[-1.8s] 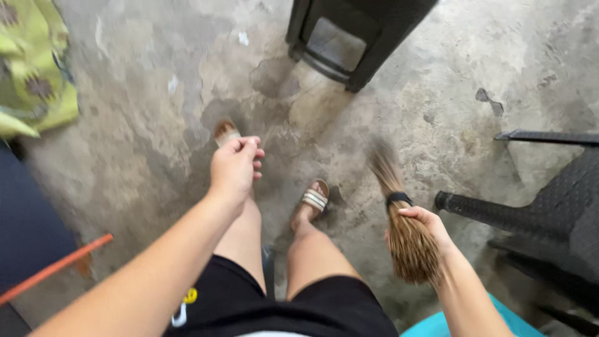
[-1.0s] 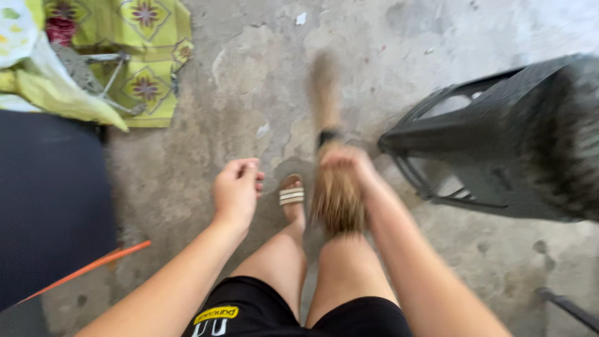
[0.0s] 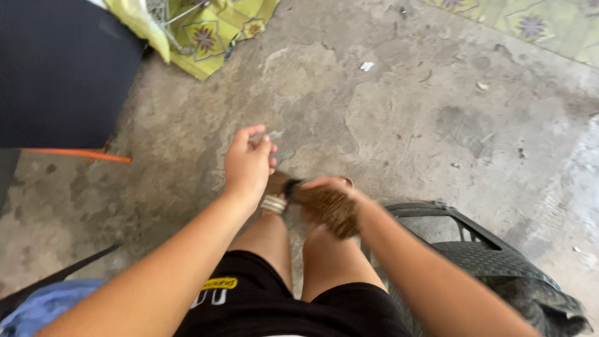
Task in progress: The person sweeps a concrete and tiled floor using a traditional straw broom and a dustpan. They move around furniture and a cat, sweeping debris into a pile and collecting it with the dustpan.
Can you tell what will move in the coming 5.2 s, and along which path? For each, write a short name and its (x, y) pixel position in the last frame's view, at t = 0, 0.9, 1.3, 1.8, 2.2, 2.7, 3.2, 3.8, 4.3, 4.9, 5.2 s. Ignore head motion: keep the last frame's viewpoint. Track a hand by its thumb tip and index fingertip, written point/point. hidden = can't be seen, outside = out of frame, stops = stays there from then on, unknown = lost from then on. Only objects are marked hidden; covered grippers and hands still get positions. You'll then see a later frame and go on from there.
straw stick broom: (298, 191) (381, 81) (330, 29) outside outside outside outside outside outside outside outside
left hand: (268, 141)/(267, 132) (268, 58)/(273, 60) outside outside outside outside outside outside outside outside outside
right hand: (324, 186)/(317, 196) (394, 77)/(388, 87) (341, 42)/(338, 56) outside outside outside outside outside outside outside outside

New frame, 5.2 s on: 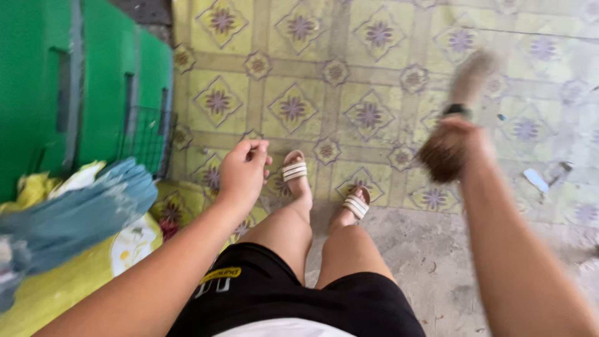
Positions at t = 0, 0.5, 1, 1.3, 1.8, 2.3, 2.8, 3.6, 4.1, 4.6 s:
straw stick broom: (458, 115) (396, 176) (395, 159) (409, 183) (562, 208) outside outside outside outside outside
left hand: (266, 148)/(270, 148) (288, 124)/(293, 124) (351, 134)/(352, 138) (426, 158)/(422, 162) (530, 206)/(526, 204) (597, 225)/(591, 224) outside outside outside outside
right hand: (458, 128)/(448, 136) (408, 175)/(396, 181) (410, 183)/(396, 187) (426, 185)/(416, 186) (573, 234)/(544, 231) (592, 264)/(590, 272) outside outside outside outside

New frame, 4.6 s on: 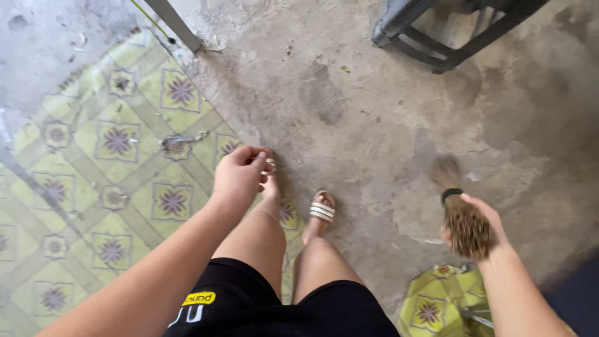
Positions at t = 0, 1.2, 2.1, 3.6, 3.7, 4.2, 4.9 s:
straw stick broom: (454, 199) (379, 78) (409, 35) outside outside outside outside
left hand: (263, 153)/(270, 154) (247, 77)/(254, 82) outside outside outside outside outside
right hand: (458, 192)/(447, 204) (378, 63)/(371, 77) (405, 32)/(401, 48) outside outside outside outside

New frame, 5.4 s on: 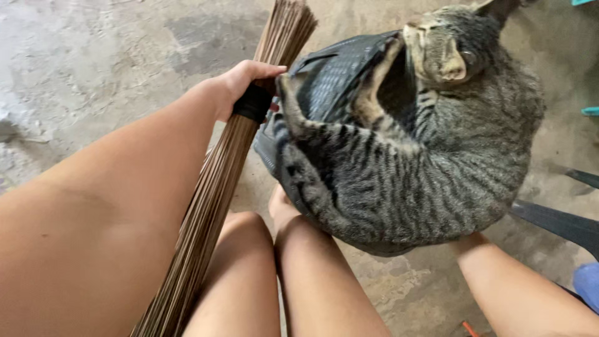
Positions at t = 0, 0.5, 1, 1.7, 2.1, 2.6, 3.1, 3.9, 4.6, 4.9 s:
straw stick broom: (253, 103) (154, 85) outside outside outside outside outside outside hidden outside
dark plastic stool: (337, 103) (176, 22) (176, 22) (176, 22) (176, 22) (176, 22) (176, 22) (176, 22) hidden hidden
left hand: (285, 68)/(280, 88) (200, 65)/(167, 65) (35, 19)/outside outside outside unknown
right hand: (440, 178)/(425, 175) outside outside outside outside outside outside outside unknown

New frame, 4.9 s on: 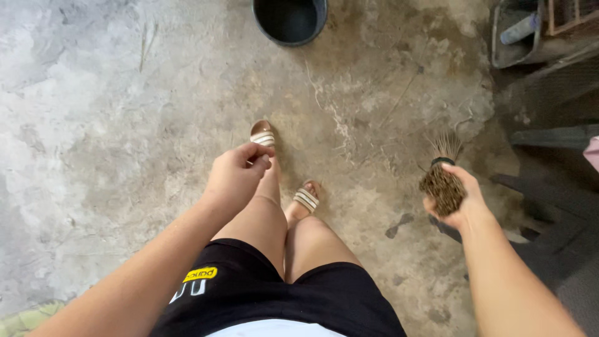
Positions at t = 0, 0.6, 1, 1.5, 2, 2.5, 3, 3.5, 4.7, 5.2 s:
straw stick broom: (443, 170) (222, 31) outside outside (548, 48) outside outside outside outside outside
small black bucket: (290, 17) (290, 17) (290, 17) outside (484, 42) stops
left hand: (266, 158)/(270, 152) (225, 33)/(231, 34) (253, 12)/(261, 15) outside/(350, 6) outside outside outside outside outside outside
right hand: (440, 163)/(430, 173) (236, 55)/(234, 64) (278, 13)/(286, 24) outside/(410, 6) (533, 48)/(516, 62) outside/(341, 8) outside/(463, 10) outside outside outside

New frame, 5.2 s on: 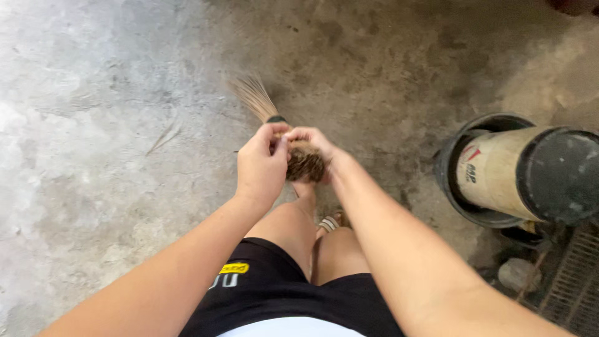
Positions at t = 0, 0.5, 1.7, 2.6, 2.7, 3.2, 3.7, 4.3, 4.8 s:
straw stick broom: (278, 126) (443, 126) (355, 12) outside outside outside outside outside outside
left hand: (289, 141)/(290, 132) (277, 108)/(278, 105) outside outside outside outside outside outside outside
right hand: (290, 138)/(283, 155) (428, 110)/(418, 123) (362, 2)/(364, 19) outside outside outside outside outside outside

